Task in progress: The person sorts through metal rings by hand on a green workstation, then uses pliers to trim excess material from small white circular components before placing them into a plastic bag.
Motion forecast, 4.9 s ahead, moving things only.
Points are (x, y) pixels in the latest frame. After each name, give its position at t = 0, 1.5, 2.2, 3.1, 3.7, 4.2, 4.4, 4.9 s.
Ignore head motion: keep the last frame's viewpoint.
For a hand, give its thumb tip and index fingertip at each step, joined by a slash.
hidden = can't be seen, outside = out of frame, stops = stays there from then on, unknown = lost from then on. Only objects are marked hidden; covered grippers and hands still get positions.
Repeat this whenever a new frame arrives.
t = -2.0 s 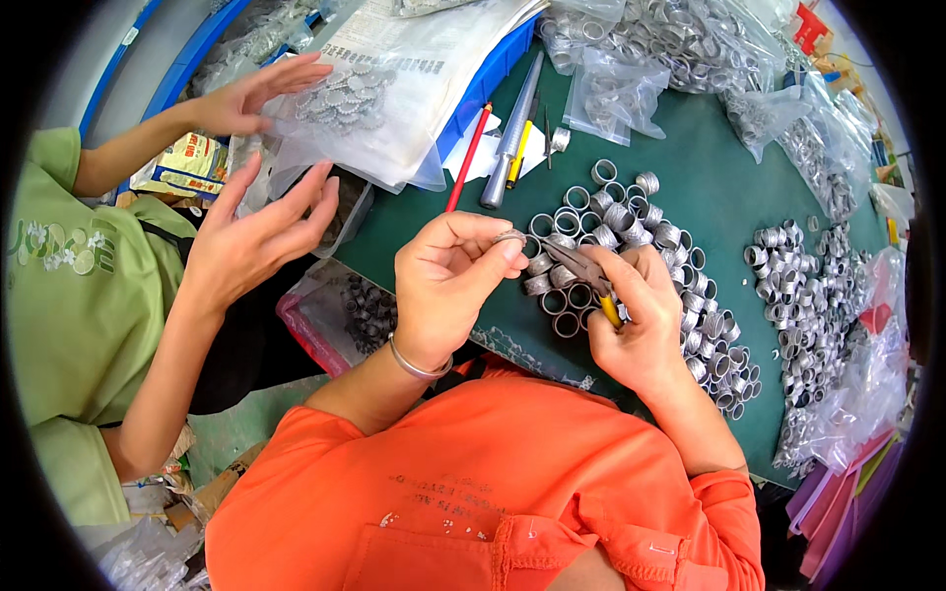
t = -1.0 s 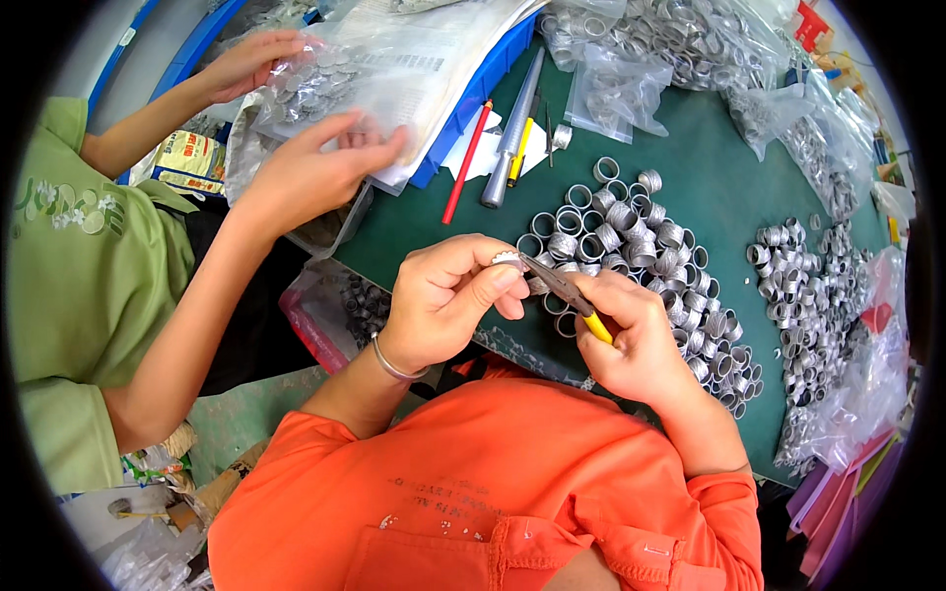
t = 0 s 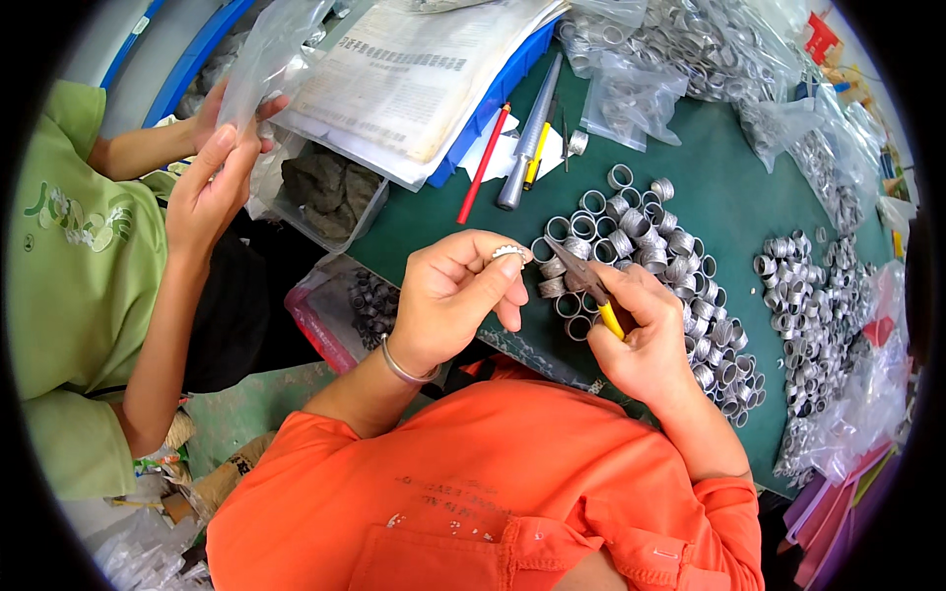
yellow-handled pliers: (593, 285) (475, 164) (436, 56) (721, 132) (720, 202) stops
clear plastic bag of white toothed discs: (270, 59) (270, 59) (366, 96) (556, 190) (561, 227) (564, 231) stops
small white toothed disc: (510, 253) (324, 204) (337, 220) stops
left hand: (511, 259)/(525, 260) (280, 211)/(328, 169) (299, 222)/(350, 206) (452, 248)/(483, 188) (510, 302)/(521, 212) (513, 305)/(525, 212) (513, 305)/(520, 205) (506, 299)/(522, 210)
right hand: (603, 326)/(584, 273) (464, 195)/(477, 172) (402, 91)/(436, 73) (690, 200)/(667, 119) (685, 240)/(680, 180) (684, 240)/(677, 188) stops

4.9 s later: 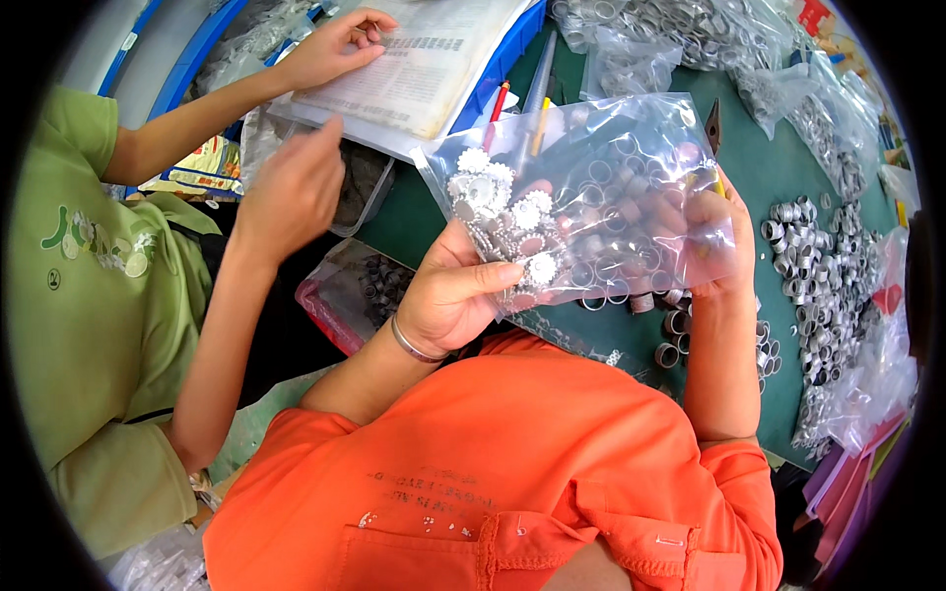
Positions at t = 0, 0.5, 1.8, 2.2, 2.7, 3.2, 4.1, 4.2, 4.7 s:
yellow-handled pliers: (714, 163) (712, 182) (756, 194) (747, 199) (734, 208) stops
clear plastic bag of white toothed discs: (576, 204) (575, 217) (467, 259) (477, 254) (485, 250) (469, 285) (526, 216) (531, 215) (565, 257)
wide silver metal ring: hidden hidden (579, 120) (579, 120) (698, 134) (692, 159) stops
tapered steel mandrel: (540, 89) (540, 89) (540, 89) (540, 89) (540, 89) (533, 108) (510, 102) stops
yellow utility knife: (540, 127) (540, 127) (540, 127) (540, 127) (540, 127) (545, 129) (512, 123) stops
left hand: (519, 270)/(529, 185) (520, 285)/(519, 190) (381, 276)/(395, 233) (387, 271)/(404, 226) (399, 274)/(419, 225) (372, 291)/(394, 246) (468, 235)/(472, 185) (471, 234)/(467, 183) (564, 211)/(555, 182)
right hand: (689, 212)/(676, 154) (686, 222)/(678, 164) (743, 198)/(754, 182) (634, 147)/(628, 125) (697, 145)/(700, 134) (534, 142)/(557, 113) (610, 201)/(625, 227) (609, 206)/(633, 231) (581, 246)/(627, 265)

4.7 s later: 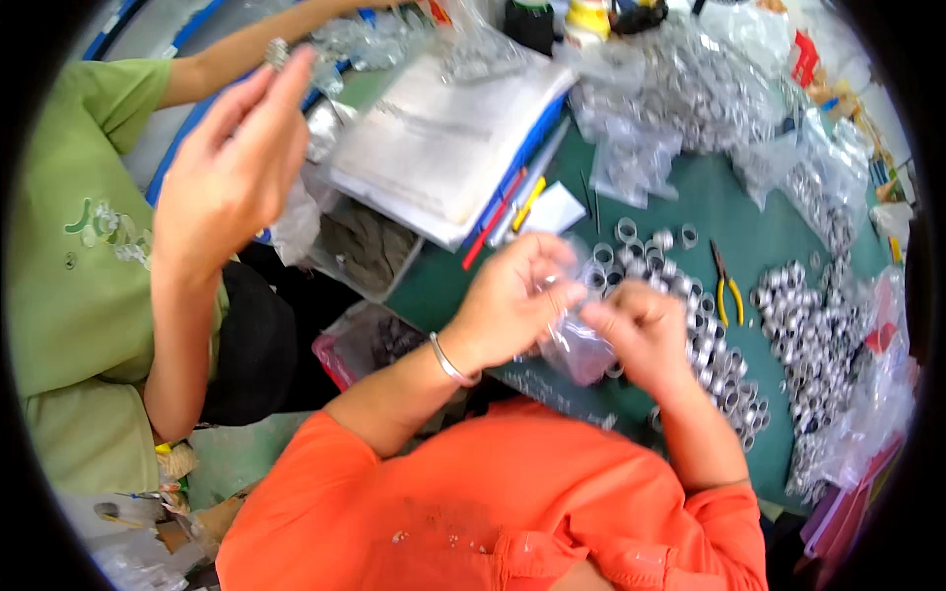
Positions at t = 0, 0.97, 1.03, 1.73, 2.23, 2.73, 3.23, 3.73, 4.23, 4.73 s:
yellow-handled pliers: (724, 276) (722, 275) (722, 274) (690, 333) (625, 329) (612, 329) (609, 336) (669, 312) (604, 215) (635, 249)
clear plastic bag of white toothed discs: (573, 325) (555, 295) (553, 293) (561, 290) stops
clear plastic bag of silver discs: (476, 47) (476, 47) (476, 47) (476, 47) (476, 47) (476, 47) (476, 47) (476, 47) (476, 47) (438, 78)
small white toothed disc: hidden hidden hidden (564, 268) (557, 284) (552, 290) (554, 294) (559, 289) hidden hidden
left hand: (573, 285)/(567, 259) (553, 286)/(548, 282) (553, 286)/(550, 284) (557, 266)/(558, 258) (553, 288)/(557, 273) (555, 302)/(558, 281) (558, 304)/(563, 288) (558, 300)/(564, 281) (444, 64)/(407, 56) (431, 45)/(401, 50)
right hand: (586, 316)/(626, 333) (719, 301)/(733, 274) (721, 298)/(732, 276) (660, 362)/(663, 335) (630, 363)/(615, 311) (625, 366)/(605, 312) (624, 372)/(592, 326) (659, 362)/(637, 319) (585, 251)/(606, 236) (617, 279)/(628, 269)

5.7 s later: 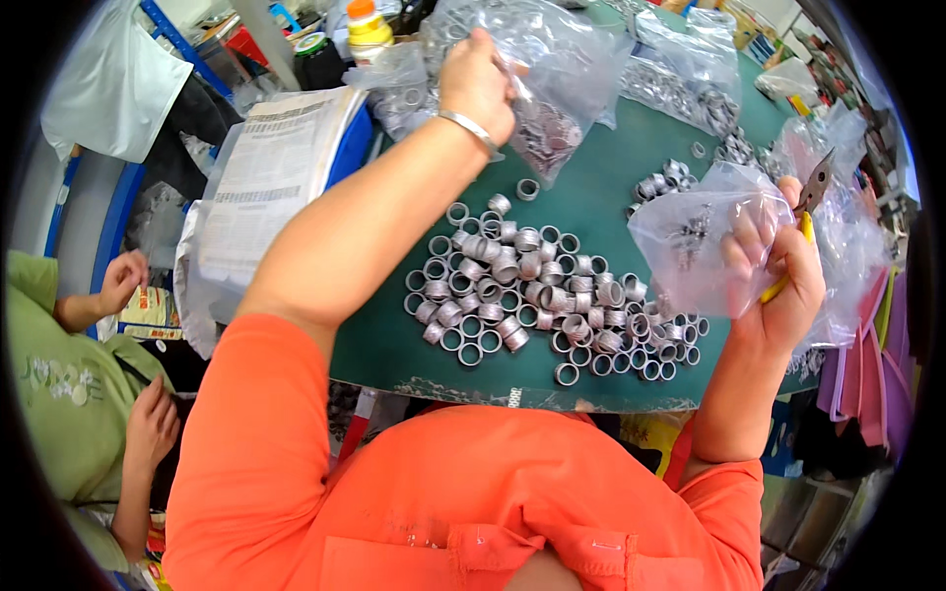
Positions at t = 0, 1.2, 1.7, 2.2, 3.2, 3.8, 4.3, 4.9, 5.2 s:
yellow-handled pliers: (806, 207) (708, 185) (717, 185) (732, 175) (487, 302) (590, 232) stops
clear plastic bag of white toothed discs: (709, 239) (654, 220) (657, 221) (659, 217) (328, 382) (358, 383) (358, 342) (380, 323) (369, 327)
clear plastic bag of silver discs: (544, 121) (554, 149) (559, 152) (564, 142) (544, 141) stops
left hand: (473, 27)/(494, 44) (529, 129)/(513, 122) (555, 133)/(547, 121) (568, 85)/(575, 82) (302, 350)/(328, 328) (341, 391)/(329, 359) (307, 376)/(314, 352) (336, 354)/(331, 368) (321, 342)/(322, 358)
right hand: (777, 228)/(783, 183) (695, 195)/(696, 175) (697, 198)/(698, 179) (709, 179)/(709, 163) (460, 323)/(459, 299) (575, 226)/(576, 211) (430, 331)/(411, 302) (403, 400)/(385, 388) (405, 407)/(390, 392)

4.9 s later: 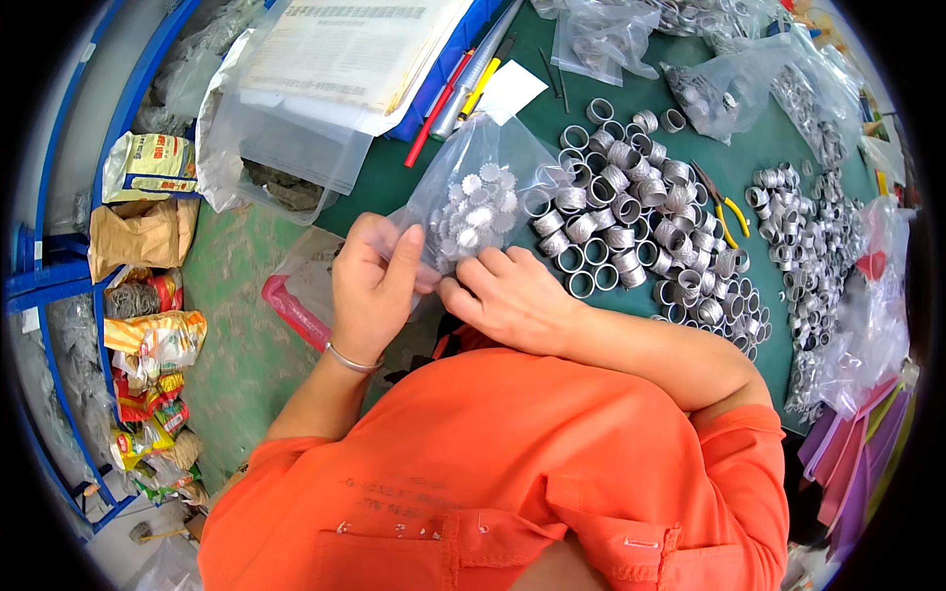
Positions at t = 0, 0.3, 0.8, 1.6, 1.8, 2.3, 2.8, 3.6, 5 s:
yellow-handled pliers: (717, 198) (717, 198) (717, 198) (717, 198) (717, 198) (717, 198) (721, 199) (734, 226) (579, 263)
clear plastic bag of white toothed discs: (470, 204) (464, 206) (426, 197) (492, 39) (489, 77) stops
small white toothed disc: hidden hidden hidden hidden hidden hidden (533, 187) (519, 228) (518, 246)
left hand: (414, 230)/(400, 247) (404, 211)/(400, 232) (510, 260)/(424, 173) (516, 259)/(437, 167) (481, 246)/(431, 175) (486, 164)/(491, 148) (520, 182)/(535, 169) (517, 231)/(522, 220) (522, 252)/(528, 255)
right hand: (476, 306)/(460, 287) (486, 317)/(476, 296) (515, 277)/(500, 262) (540, 57)/(533, 45) (600, 76)/(599, 58) (746, 237)/(746, 214) (733, 242)/(731, 203) (716, 257)/(717, 225) (607, 290)/(580, 237)

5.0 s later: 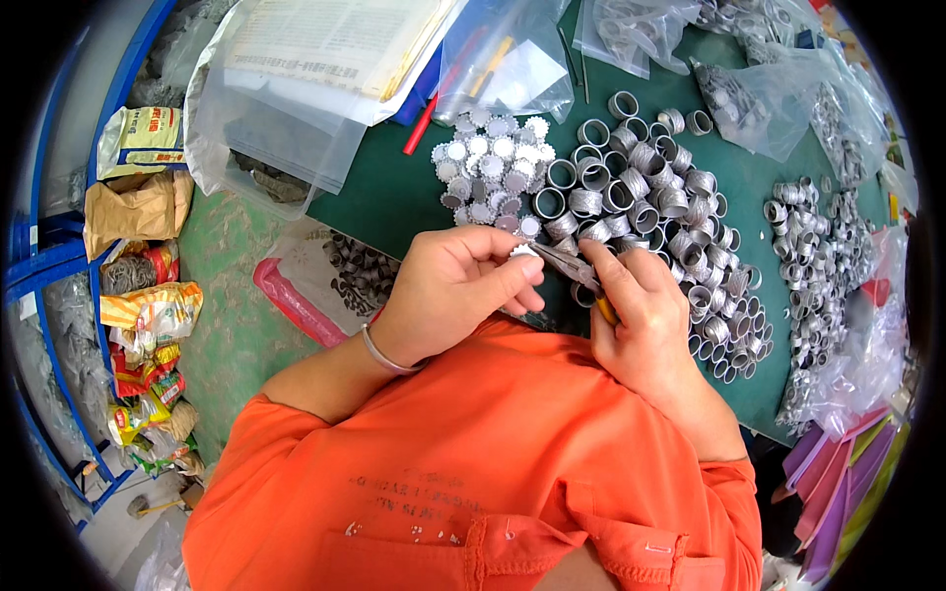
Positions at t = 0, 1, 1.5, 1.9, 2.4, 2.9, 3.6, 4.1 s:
yellow-handled pliers: (590, 281) (578, 308) (586, 300) (579, 304) (575, 320) (577, 341) (585, 311) (580, 313)
small white toothed disc: (525, 253) (514, 264) (516, 261) (516, 269) (518, 283) (519, 294) (514, 270) (520, 272)
left hand: (528, 260)/(534, 262) (517, 273)/(527, 286) (519, 270)/(526, 282) (518, 276)/(526, 289) (519, 287)/(522, 303) (517, 297)/(524, 314) (512, 278)/(534, 287) (515, 279)/(538, 281)
right hand: (614, 301)/(592, 246) (578, 344)/(549, 304) (598, 331)/(569, 270) (589, 333)/(566, 275) (574, 339)/(574, 321) (561, 375)/(557, 368) (600, 340)/(573, 294) (585, 340)/(569, 309)

